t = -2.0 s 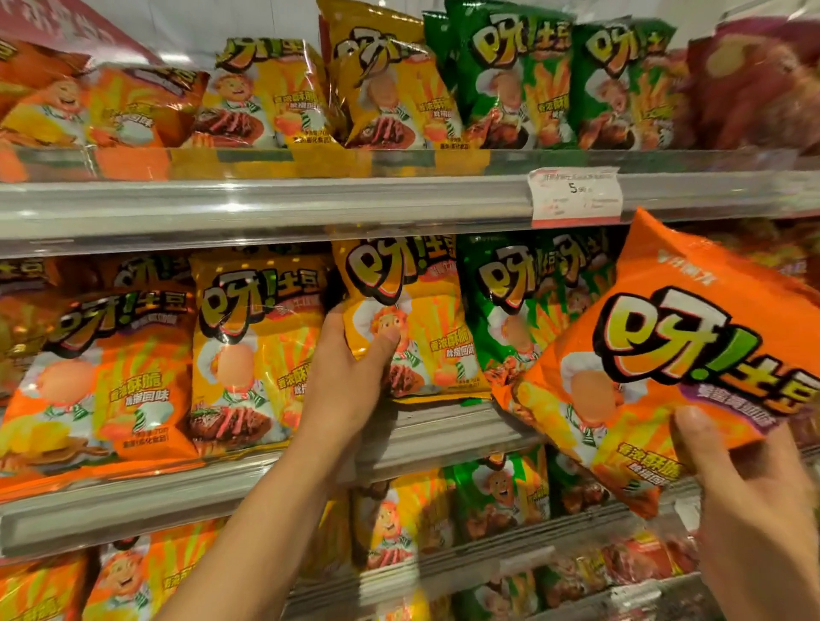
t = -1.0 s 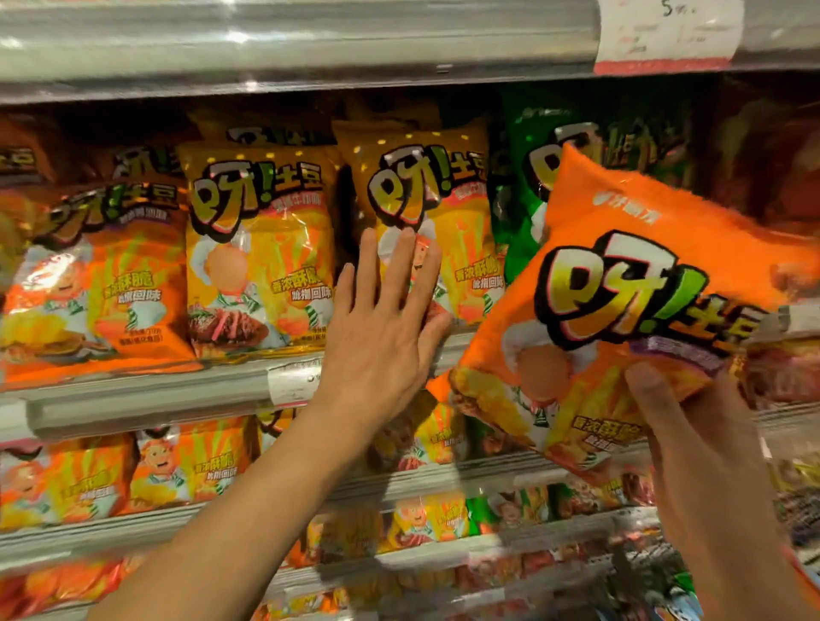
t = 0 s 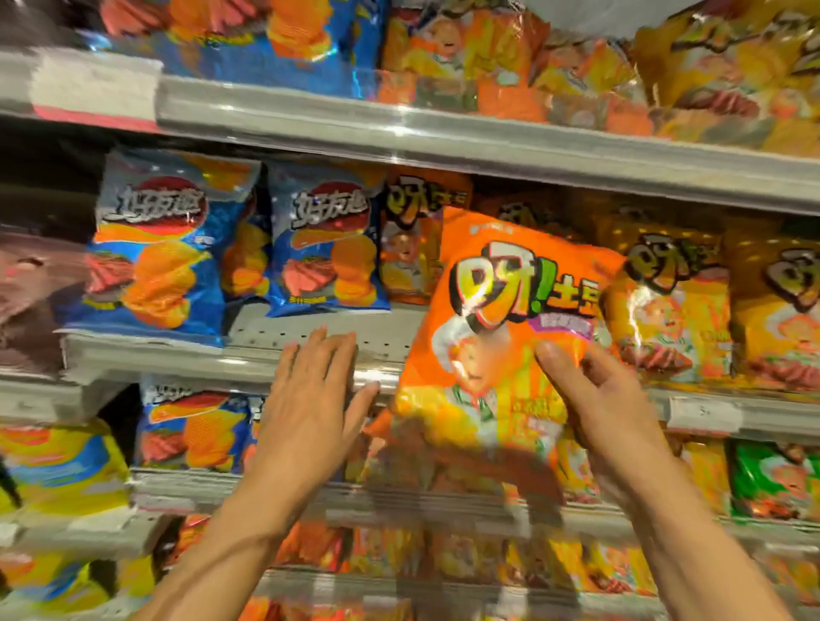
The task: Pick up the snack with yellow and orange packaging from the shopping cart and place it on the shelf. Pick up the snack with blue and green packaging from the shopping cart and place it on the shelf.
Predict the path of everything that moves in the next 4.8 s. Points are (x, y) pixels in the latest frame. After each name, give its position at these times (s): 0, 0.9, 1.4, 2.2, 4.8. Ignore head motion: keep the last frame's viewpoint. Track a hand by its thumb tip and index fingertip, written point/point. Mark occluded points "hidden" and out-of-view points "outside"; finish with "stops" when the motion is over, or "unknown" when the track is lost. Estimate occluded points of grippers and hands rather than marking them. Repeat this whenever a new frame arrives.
orange potato stick bag: (500, 339) (428, 274) (417, 280) (444, 284) hidden
left hand: (370, 389)/(351, 347) (368, 376)/(335, 320) (399, 362)/(375, 305) (491, 381)/(453, 316) outside
right hand: (535, 341)/(521, 338) (452, 273)/(454, 280) (423, 294)/(450, 252) (593, 388)/(597, 353) outside

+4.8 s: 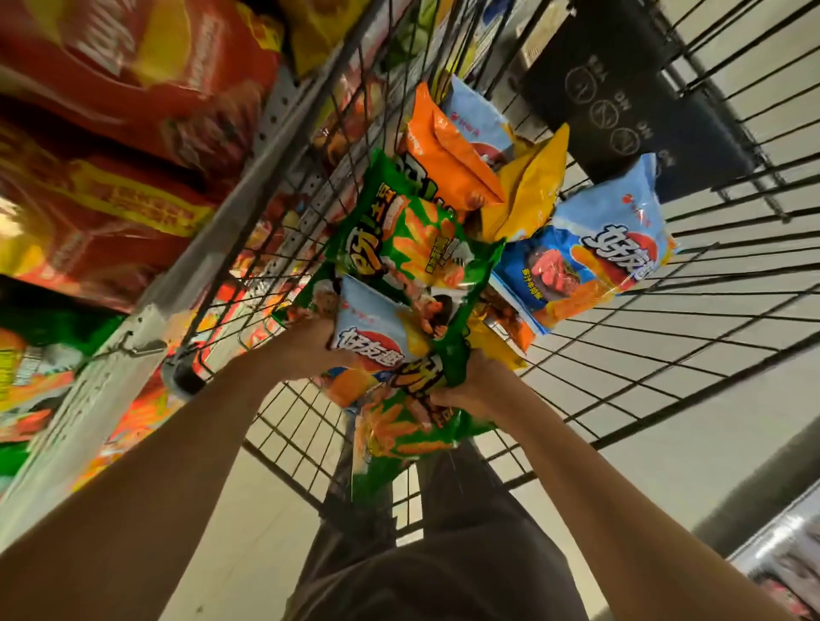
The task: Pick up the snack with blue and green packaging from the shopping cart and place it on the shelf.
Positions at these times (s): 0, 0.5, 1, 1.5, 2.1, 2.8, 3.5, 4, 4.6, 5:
blue chip bag: (369, 339) (310, 362) hidden hidden hidden hidden hidden hidden hidden hidden
green potato stick bag: (410, 420) (486, 350) (711, 170) outside (23, 185) hidden hidden hidden hidden hidden
left hand: (357, 361)/(354, 340) (284, 382)/(286, 350) unknown
right hand: (430, 398)/(473, 364) (481, 545)/(537, 425) unknown

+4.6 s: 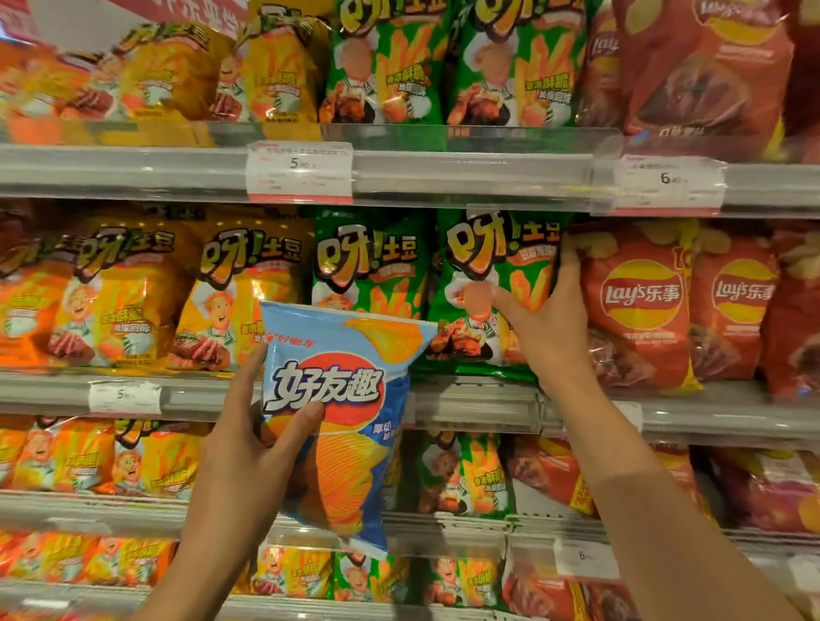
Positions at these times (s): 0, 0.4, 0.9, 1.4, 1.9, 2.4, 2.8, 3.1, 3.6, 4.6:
blue chip bag: (336, 412) (320, 414) (314, 412) (309, 411) (220, 428) outside outside outside outside outside
green potato stick bag: (493, 292) (488, 293) (470, 293) (475, 281) (515, 277) stops
left hand: (313, 408)/(266, 340) (299, 408)/(246, 339) (295, 405)/(238, 338) (284, 409)/(235, 347) (190, 418)/(135, 365) outside outside outside outside outside
right hand: (480, 287)/(550, 236) (476, 289)/(521, 234) (459, 308)/(505, 261) (469, 324)/(536, 270) (406, 364)/(412, 349) (49, 405)/(57, 380) outside outside outside outside

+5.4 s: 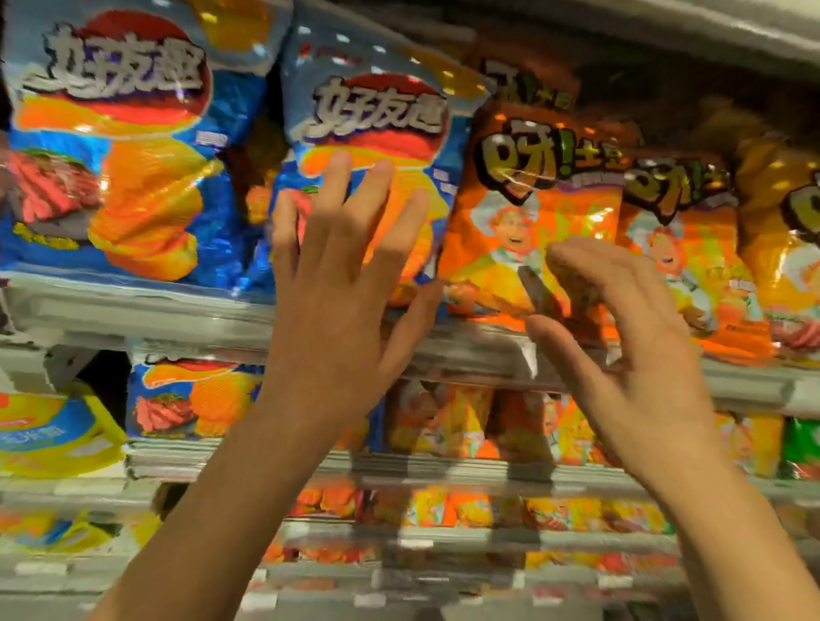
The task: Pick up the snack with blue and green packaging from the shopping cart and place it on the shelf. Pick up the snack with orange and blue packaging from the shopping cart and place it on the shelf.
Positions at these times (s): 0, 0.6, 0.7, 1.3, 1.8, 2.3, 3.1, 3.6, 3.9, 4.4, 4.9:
left hand: (440, 279)/(422, 207) outside outside outside outside outside outside outside outside outside outside
right hand: (546, 318)/(560, 255) outside outside outside outside outside outside outside outside outside outside

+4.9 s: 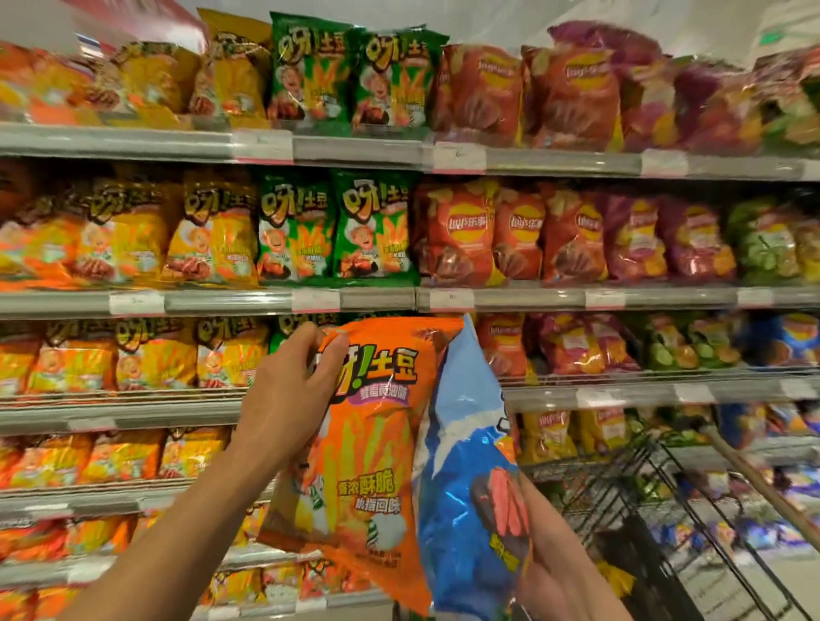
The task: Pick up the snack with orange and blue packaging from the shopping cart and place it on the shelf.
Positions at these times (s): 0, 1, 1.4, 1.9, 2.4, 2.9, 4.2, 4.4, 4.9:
orange potato stick bag: (365, 448) outside outside outside outside outside outside outside outside
blue chip bag: (471, 474) outside outside outside outside outside outside stops
left hand: (342, 336)/(318, 366) outside outside outside outside outside outside outside outside
right hand: (495, 460)/(485, 497) outside outside outside outside outside outside outside outside

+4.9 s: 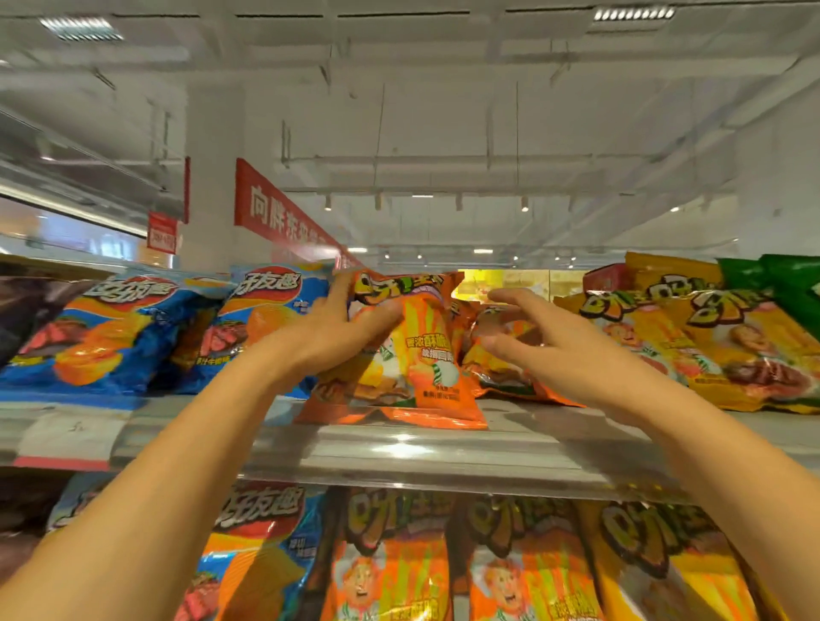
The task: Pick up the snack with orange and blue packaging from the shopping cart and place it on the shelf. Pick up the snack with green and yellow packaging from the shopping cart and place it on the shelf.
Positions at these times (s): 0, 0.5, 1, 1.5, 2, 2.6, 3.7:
left hand: (407, 309)/(366, 272) (397, 355)/(371, 273) (437, 372)/(431, 300) outside unknown
right hand: (476, 332)/(476, 284) (392, 363)/(395, 302) (470, 360)/(491, 296) outside unknown

